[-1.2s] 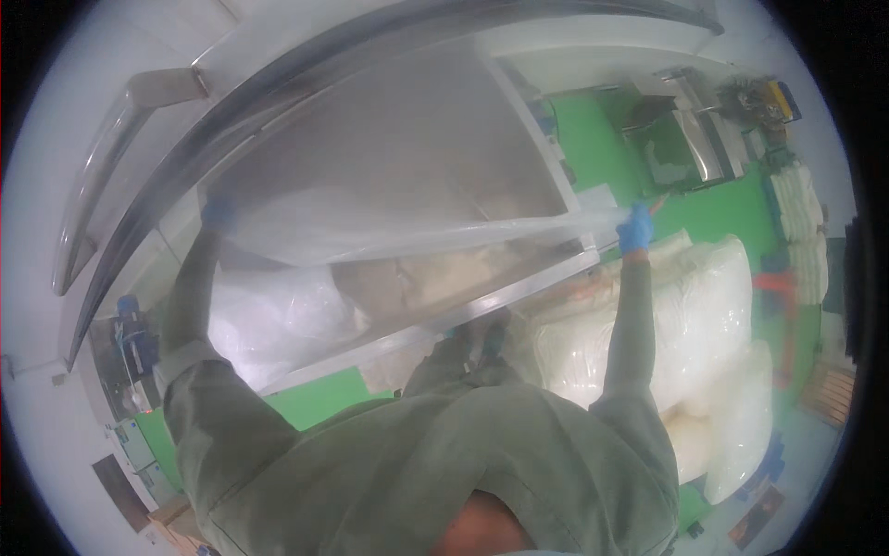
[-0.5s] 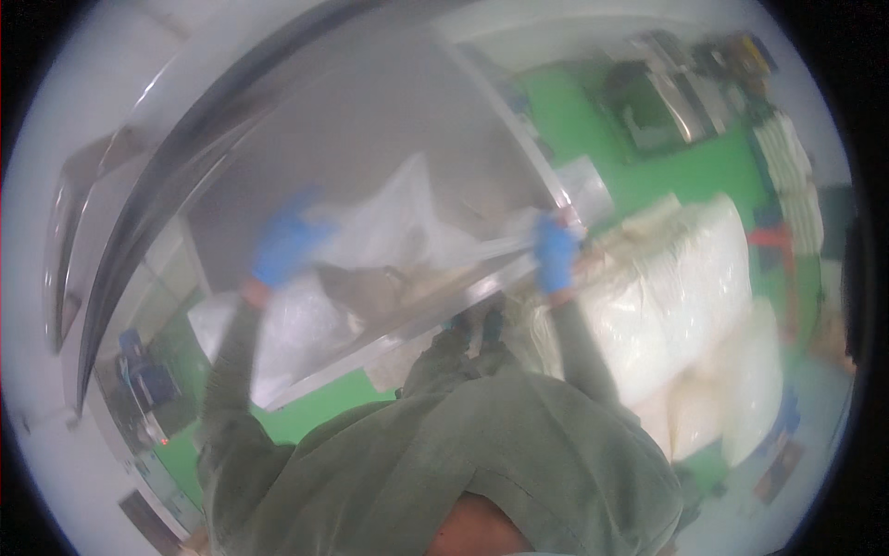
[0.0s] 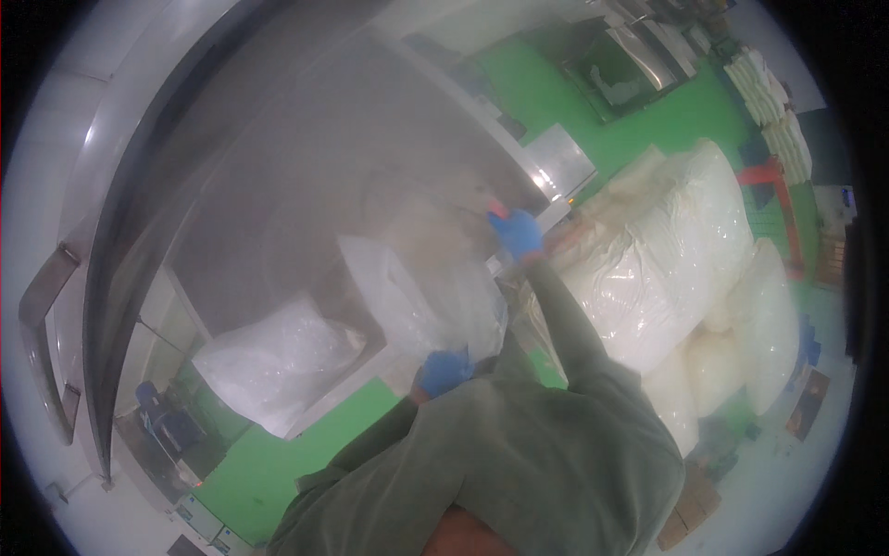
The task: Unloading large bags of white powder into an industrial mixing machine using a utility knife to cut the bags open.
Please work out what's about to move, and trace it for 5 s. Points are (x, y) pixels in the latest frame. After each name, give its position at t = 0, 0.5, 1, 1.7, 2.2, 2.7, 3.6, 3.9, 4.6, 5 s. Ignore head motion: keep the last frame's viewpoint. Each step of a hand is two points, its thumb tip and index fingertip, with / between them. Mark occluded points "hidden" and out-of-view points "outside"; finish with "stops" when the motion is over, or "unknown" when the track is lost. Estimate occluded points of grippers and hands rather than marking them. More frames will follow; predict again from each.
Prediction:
empty translucent plastic bag: (424, 299) (383, 294) (370, 252) (401, 266) (407, 239) (390, 268) (461, 324) (457, 320) (402, 295) (401, 291)
red utility knife: (497, 208) (428, 199) (368, 99) (452, 152) (544, 133) (552, 161) (563, 204) (553, 208) (570, 119) (562, 113)
left hand: (471, 363)/(464, 355) (374, 368)/(368, 349) (330, 344)/(325, 323) (358, 320)/(355, 312) (295, 315)/(292, 305) (200, 368)/(189, 369) (338, 385)/(333, 385) (339, 368)/(331, 367) (244, 380)/(251, 376) (238, 377)/(245, 374)
right hand: (496, 215)/(506, 223) (426, 201)/(431, 202) (364, 114)/(364, 101) (449, 172)/(446, 161) (505, 160)/(500, 154) (587, 142)/(586, 141) (570, 211)/(572, 202) (559, 216)/(554, 196) (559, 130)/(559, 142) (554, 127)/(560, 140)

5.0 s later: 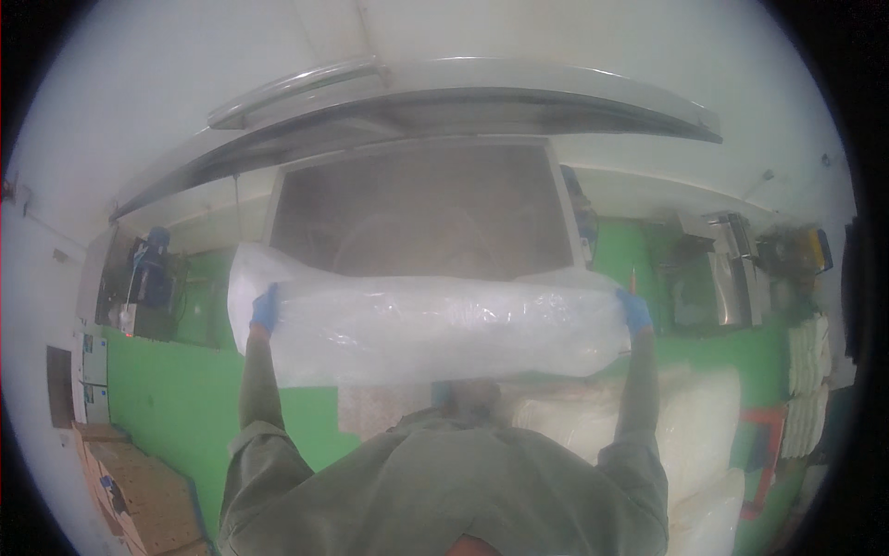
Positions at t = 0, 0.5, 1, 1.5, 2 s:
empty translucent plastic bag: (447, 327) (440, 312) (411, 293) (277, 301) (292, 320)
red utility knife: (633, 282) (650, 277) (645, 266) (420, 269) (394, 310)
left hand: (269, 287)/(273, 292) (269, 294)/(274, 299) (263, 289)/(269, 287) (186, 234)/(175, 236) (320, 334)/(303, 331)
right hand: (622, 289)/(621, 301) (636, 277)/(641, 270) (626, 277)/(638, 260) (404, 279)/(413, 271) (390, 315)/(396, 325)

